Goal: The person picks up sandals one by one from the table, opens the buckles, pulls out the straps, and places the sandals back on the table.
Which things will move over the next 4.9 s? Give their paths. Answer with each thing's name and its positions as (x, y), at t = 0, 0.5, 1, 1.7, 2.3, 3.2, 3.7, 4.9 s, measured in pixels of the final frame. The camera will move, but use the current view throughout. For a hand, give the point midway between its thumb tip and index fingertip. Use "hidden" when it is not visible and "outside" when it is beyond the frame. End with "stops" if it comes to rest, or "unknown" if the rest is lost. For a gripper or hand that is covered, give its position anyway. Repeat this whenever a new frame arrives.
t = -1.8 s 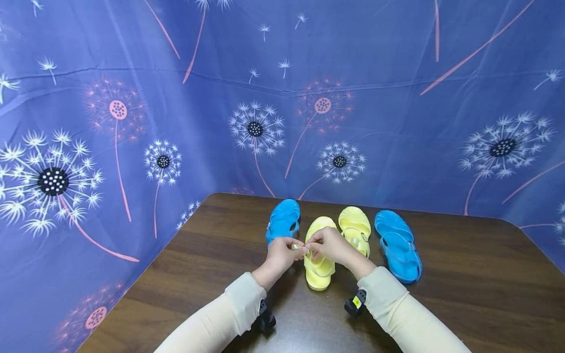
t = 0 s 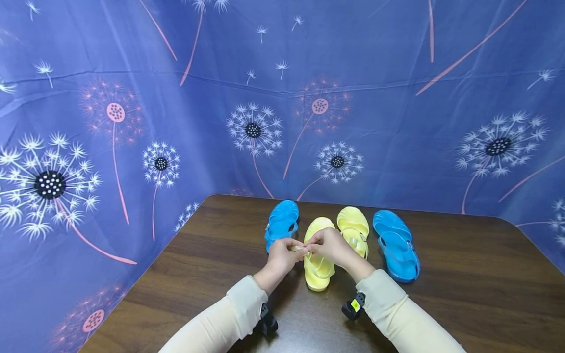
left hand: (312, 252) (308, 252) (306, 253) (308, 256) (311, 263) (315, 266) (315, 264) (313, 258)
right hand: (313, 250) (320, 252) (330, 249) (334, 251) (335, 265) (330, 271) (330, 268) (329, 262)

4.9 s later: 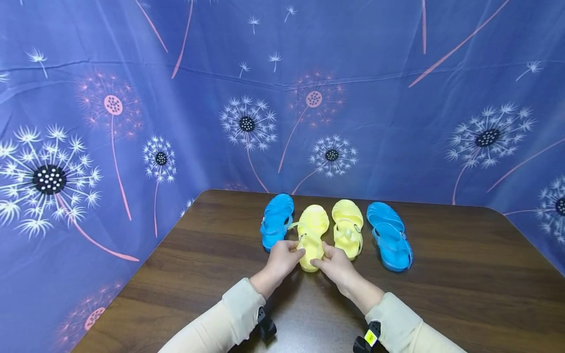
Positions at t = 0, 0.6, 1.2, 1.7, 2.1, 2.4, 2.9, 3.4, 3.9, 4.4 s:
yellow sandal: (312, 238) (311, 235) (311, 232) (310, 229) (310, 227) (309, 226) (309, 226) (310, 225) (310, 222) (311, 219)
left hand: (308, 249) (308, 245) (307, 242) (308, 238) (308, 236) (308, 236) (310, 237) (312, 235) (317, 225) (327, 220)

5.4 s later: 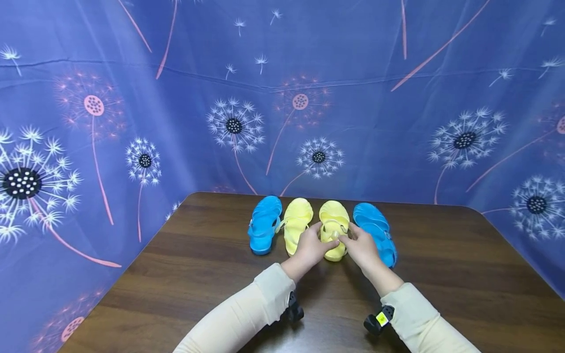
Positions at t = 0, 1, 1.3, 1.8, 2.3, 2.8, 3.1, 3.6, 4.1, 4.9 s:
yellow sandal: (334, 230) (334, 230) (335, 231) (334, 233) (334, 234) (334, 235) (334, 235) (334, 238) (334, 241) (335, 244)
left hand: (336, 233) (333, 246) (335, 247) (334, 250) (333, 253) (333, 254) (334, 256) (334, 257) (335, 261) (336, 267)
right hand: (352, 230) (350, 245) (351, 246) (350, 248) (350, 250) (351, 251) (352, 252) (351, 256) (352, 259) (353, 264)

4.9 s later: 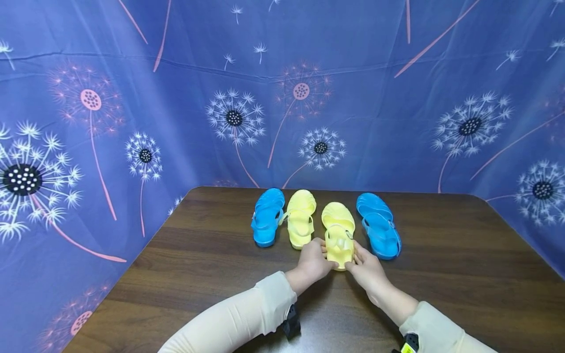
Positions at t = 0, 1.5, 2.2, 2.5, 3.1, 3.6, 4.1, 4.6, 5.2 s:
yellow sandal: (339, 235) (341, 245) stops
left hand: (340, 258) (340, 268) (344, 237) (354, 240) (360, 243) (358, 243) (357, 245) stops

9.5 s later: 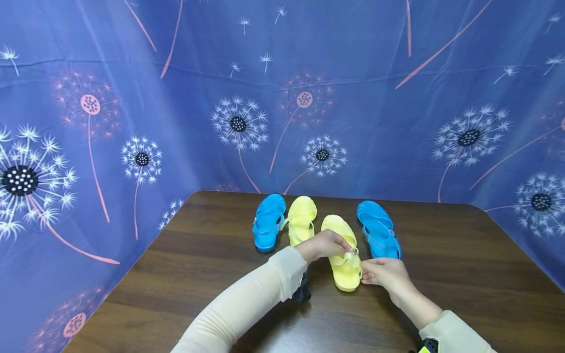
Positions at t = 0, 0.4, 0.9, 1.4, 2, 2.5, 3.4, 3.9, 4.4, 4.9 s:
right hand: (368, 268) (367, 260) (371, 270) (370, 270) (370, 262) (370, 264) (369, 260) (368, 254) (367, 252) (367, 249)

